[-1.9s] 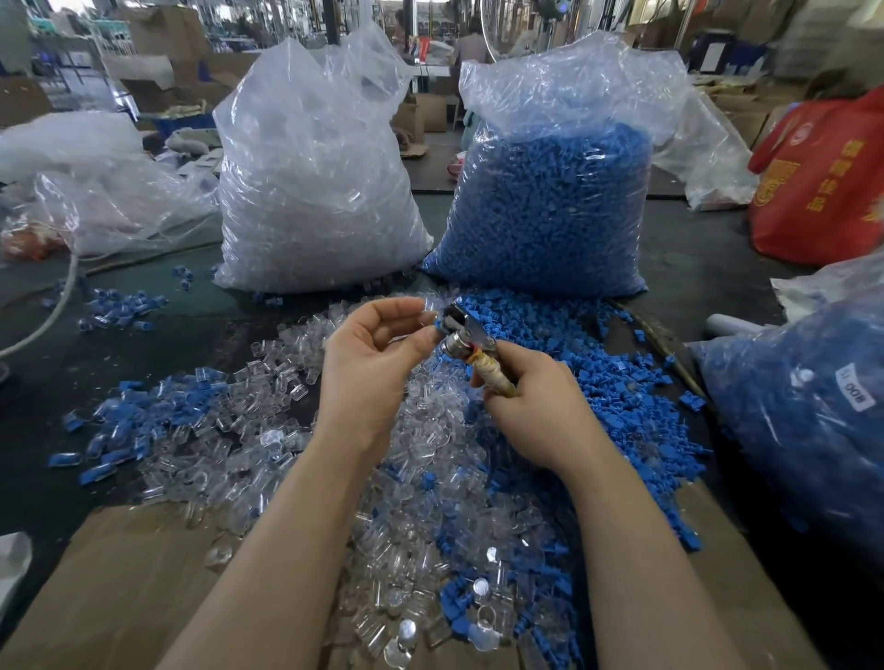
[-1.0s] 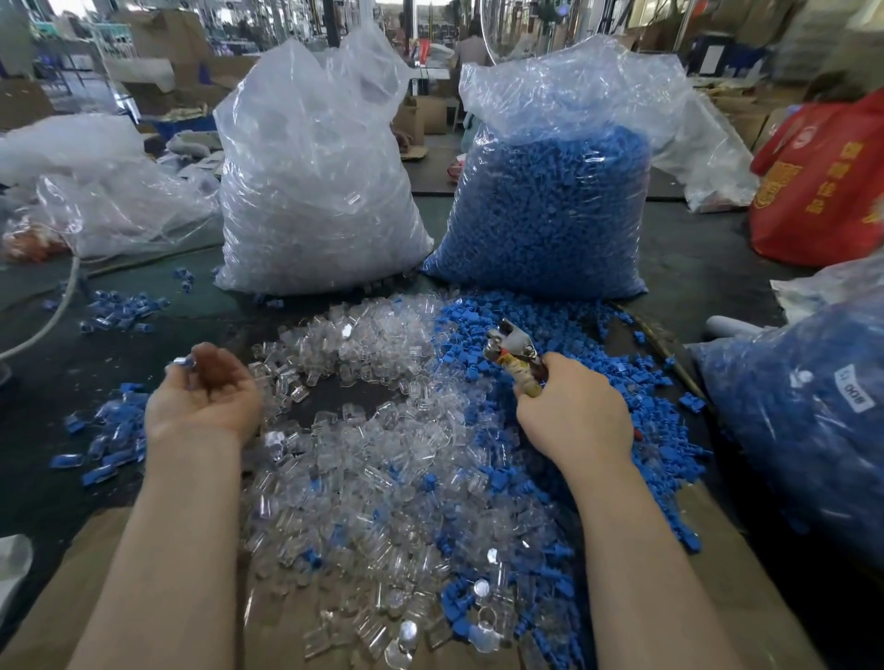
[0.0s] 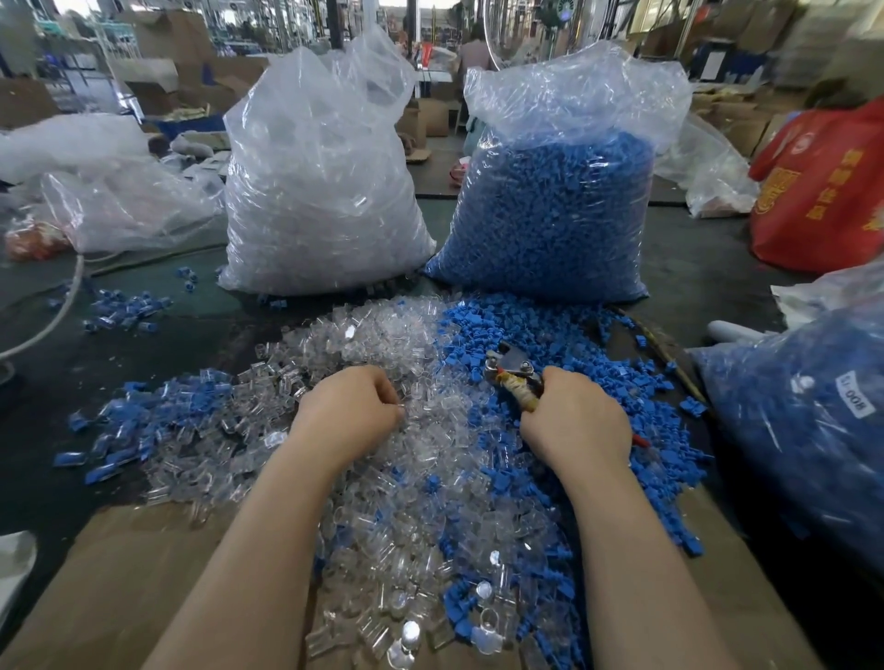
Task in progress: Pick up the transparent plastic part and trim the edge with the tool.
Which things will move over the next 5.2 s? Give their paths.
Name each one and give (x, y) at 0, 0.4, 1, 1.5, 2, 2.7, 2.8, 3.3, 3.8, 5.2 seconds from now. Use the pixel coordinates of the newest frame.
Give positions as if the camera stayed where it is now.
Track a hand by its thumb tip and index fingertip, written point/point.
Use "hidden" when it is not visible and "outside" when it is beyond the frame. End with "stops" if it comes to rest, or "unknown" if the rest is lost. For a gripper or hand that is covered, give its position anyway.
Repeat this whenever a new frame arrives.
metal pliers with yellow taped handle: (515, 381) (529, 344) (523, 313) (513, 310) (494, 316) (501, 317) (497, 319) (502, 326) (485, 357) (480, 363)
small clear plastic part: hidden hidden (449, 352) (446, 349) (451, 349) (465, 341) (465, 341) (444, 331) (434, 318) (433, 326)
left hand: (397, 406)/(396, 408) (402, 369)/(397, 373) (466, 362)/(450, 342) (466, 367)/(452, 331) (471, 365)/(466, 335) (467, 350)/(463, 332) (467, 350)/(463, 331) (450, 345)/(440, 314) (436, 338)/(429, 306) (431, 343)/(425, 309)
right hand: (529, 404)/(541, 395) (517, 369)/(538, 375) (492, 346)/(494, 344) (476, 347)/(484, 340) (471, 356)/(478, 342) (478, 342)/(483, 345) (476, 344)/(482, 349) (482, 354)/(486, 358) (475, 387)/(481, 382) (486, 392)/(490, 391)

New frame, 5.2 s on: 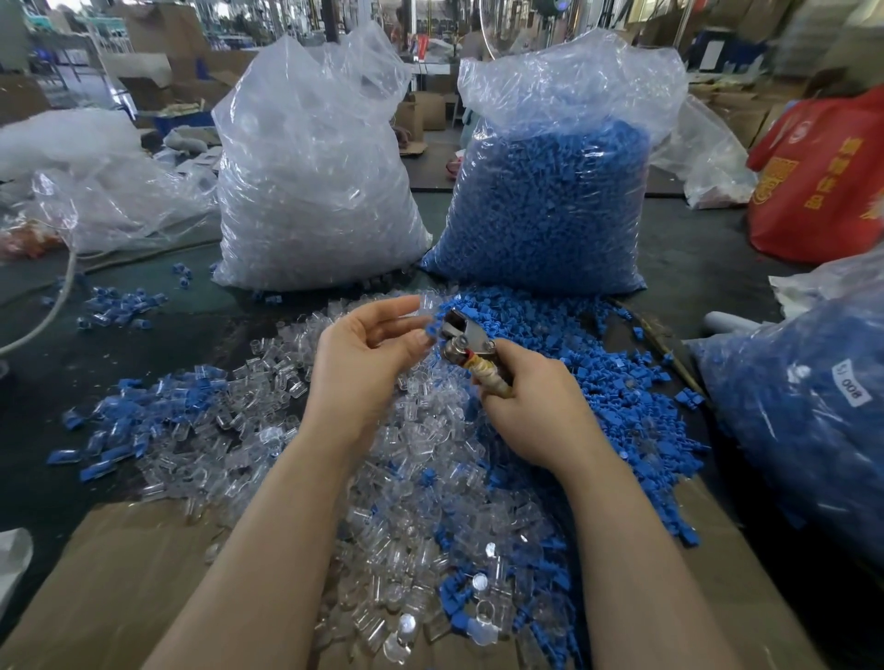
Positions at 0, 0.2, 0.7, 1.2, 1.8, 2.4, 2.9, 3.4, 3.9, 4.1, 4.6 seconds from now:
metal pliers with yellow taped handle: (478, 356) (491, 351) (493, 349) (477, 366) (540, 327) (476, 353) (489, 337) (456, 357) (473, 334) (479, 326) (492, 303)
small clear plastic part: (430, 319) (304, 307) hidden hidden hidden hidden hidden hidden hidden hidden hidden
small clear plastic part: hidden hidden hidden hidden hidden hidden hidden (444, 390) (447, 383) (448, 387) (437, 341)
left hand: (428, 336)/(421, 303) (304, 310)/(312, 304) (169, 336)/(216, 328) (481, 361)/(475, 375) (386, 354)/(358, 346) (467, 421)/(426, 358) (446, 396)/(444, 373) (461, 396)/(458, 379) (459, 384)/(453, 375) (465, 392)/(467, 371) (458, 358)/(453, 334)
right hand: (484, 385)/(488, 384) (496, 382)/(498, 377) (496, 376)/(500, 373) (490, 392)/(490, 371) (556, 379)/(585, 356) (493, 391)/(494, 389) (498, 373)/(500, 372) (466, 394)/(473, 392) (473, 371)/(482, 375) (476, 368)/(480, 368) (475, 351)/(475, 350)

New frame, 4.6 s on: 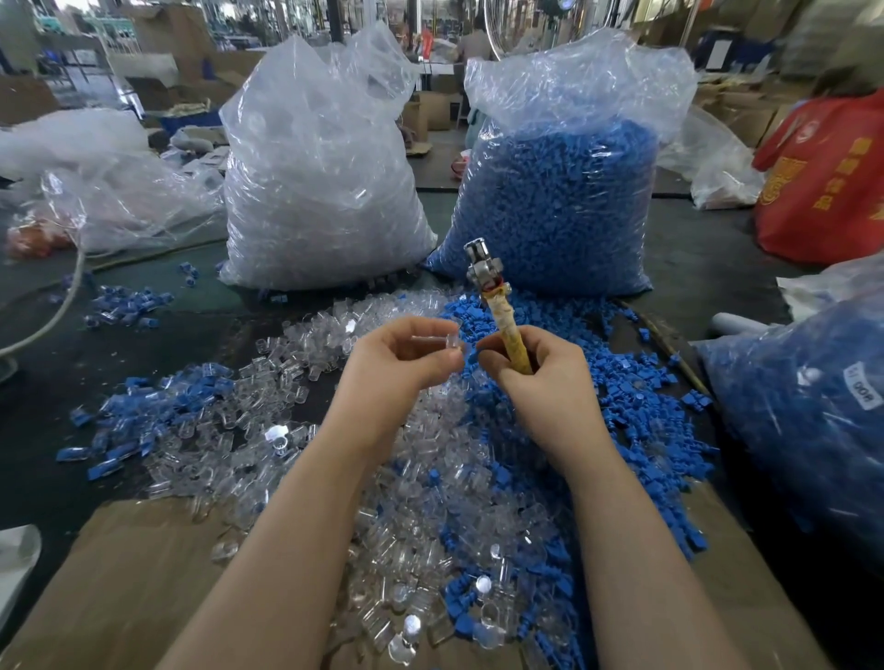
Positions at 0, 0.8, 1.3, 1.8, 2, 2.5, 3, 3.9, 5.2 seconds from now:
metal pliers with yellow taped handle: (497, 304) (518, 289) (492, 300) (499, 294) (495, 296) (490, 298) (486, 299) (477, 348) (484, 316)
small clear plastic part: (442, 341) (457, 337) (459, 339) (460, 333) (464, 334) (464, 332) (457, 330) (423, 309) (450, 335)
left hand: (463, 359)/(458, 334) (464, 348)/(464, 321) (459, 345)/(460, 330) (461, 351)/(462, 322) (460, 347)/(463, 329) (466, 348)/(458, 328) (458, 346)/(454, 324) (427, 326)/(417, 304) (455, 348)/(451, 332)
right hand: (480, 352)/(480, 351) (483, 333)/(488, 339) (473, 343)/(482, 348) (476, 337)/(484, 347) (475, 338)/(483, 346) (474, 340)/(478, 348) (469, 343)/(467, 344) (476, 407)/(481, 383) (467, 363)/(475, 362)

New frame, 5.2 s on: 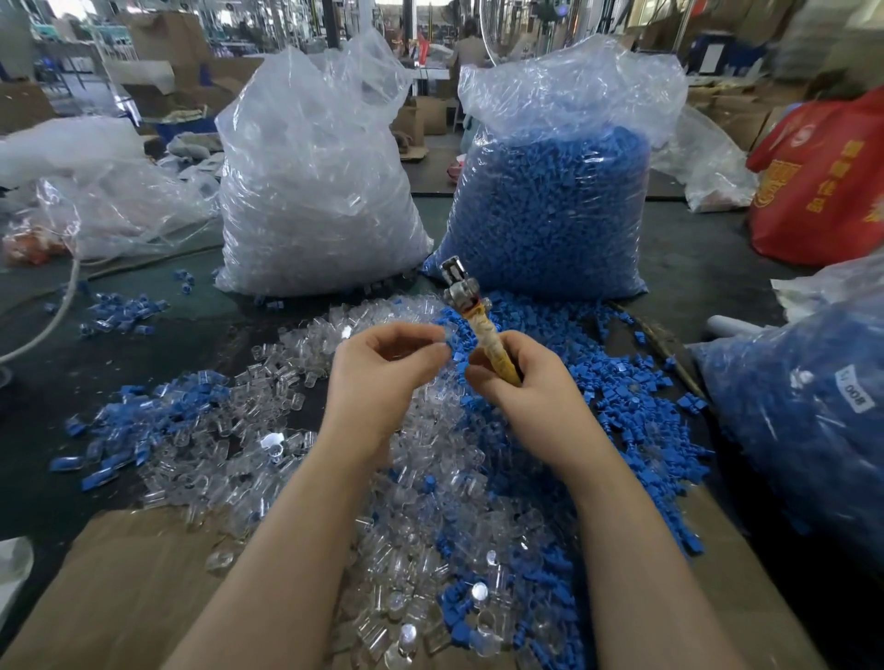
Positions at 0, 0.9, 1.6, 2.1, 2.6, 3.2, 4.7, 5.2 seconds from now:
metal pliers with yellow taped handle: (479, 321) (467, 354) (468, 355) (503, 345) (503, 363) (492, 378) (511, 317) (507, 308)
small clear plastic part: (445, 340) (413, 315) (391, 314) hidden hidden hidden hidden hidden
small clear plastic part: hidden hidden hidden hidden hidden hidden (416, 358) (469, 360)
left hand: (450, 353)/(446, 337) (417, 327)/(398, 305) (395, 329)/(394, 307) unknown
right hand: (462, 368)/(471, 366) (467, 404)/(477, 385) (487, 402)/(483, 381) (519, 373)/(519, 360) (523, 395)/(535, 399) (511, 403)/(518, 402) (493, 352)/(505, 354) (472, 347)/(475, 355)

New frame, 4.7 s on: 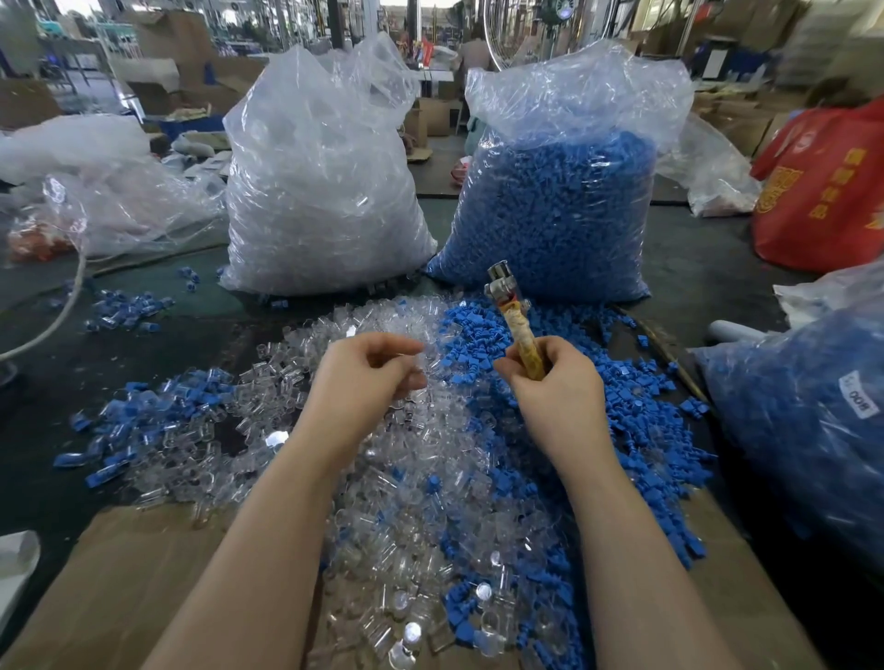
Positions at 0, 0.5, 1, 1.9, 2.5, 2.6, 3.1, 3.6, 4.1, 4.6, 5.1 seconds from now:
metal pliers with yellow taped handle: (515, 319) (512, 310) (516, 301) (509, 300) (517, 294) (518, 293) (521, 292) (511, 294) (505, 300) (503, 302) (483, 341)
small clear plastic part: (420, 359) (473, 361) (462, 344) (460, 342) (466, 338) (465, 336) (468, 334) (469, 336) (468, 338) (461, 340) (423, 313)
left hand: (408, 362)/(421, 351) (491, 369)/(479, 354) (467, 363)/(463, 335) (462, 360)/(466, 322) (463, 351)/(469, 328) (462, 349)/(465, 328) (461, 345)/(466, 329) (469, 349)/(466, 331) (469, 348)/(466, 332) (459, 348)/(456, 332) (427, 329)/(416, 305)
right hand: (497, 354)/(509, 356) (477, 349)/(480, 356) (485, 343)/(481, 338) (479, 344)/(494, 338) (481, 338)/(493, 336) (480, 338)/(492, 334) (481, 338)/(497, 334) (477, 341)/(491, 337) (475, 344)/(490, 339) (476, 345)/(484, 348) (476, 390)/(484, 381)

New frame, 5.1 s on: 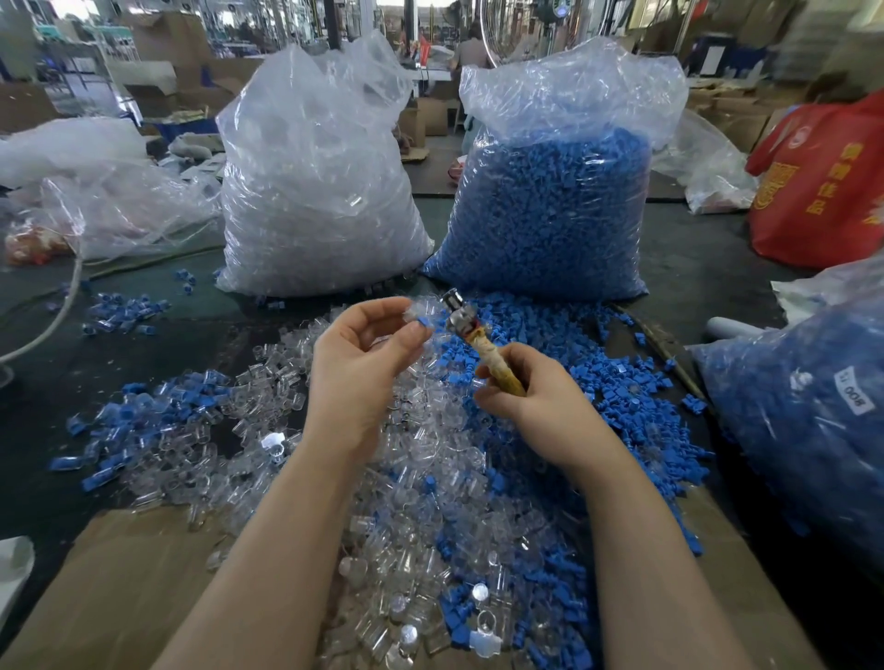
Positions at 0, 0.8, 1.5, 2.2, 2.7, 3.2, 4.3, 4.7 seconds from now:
metal pliers with yellow taped handle: (479, 341) (463, 360) (463, 365) (496, 346) (503, 377) (502, 380) (512, 305) (510, 296)
small clear plastic part: (418, 314) (413, 323) (417, 333) hidden hidden hidden hidden hidden
right hand: (473, 390)/(481, 381) (472, 408)/(476, 388) (486, 411)/(481, 397) (512, 370)/(515, 347) (524, 403)/(537, 399) (525, 410)/(536, 403) (490, 344)/(489, 345) (476, 337)/(477, 334)

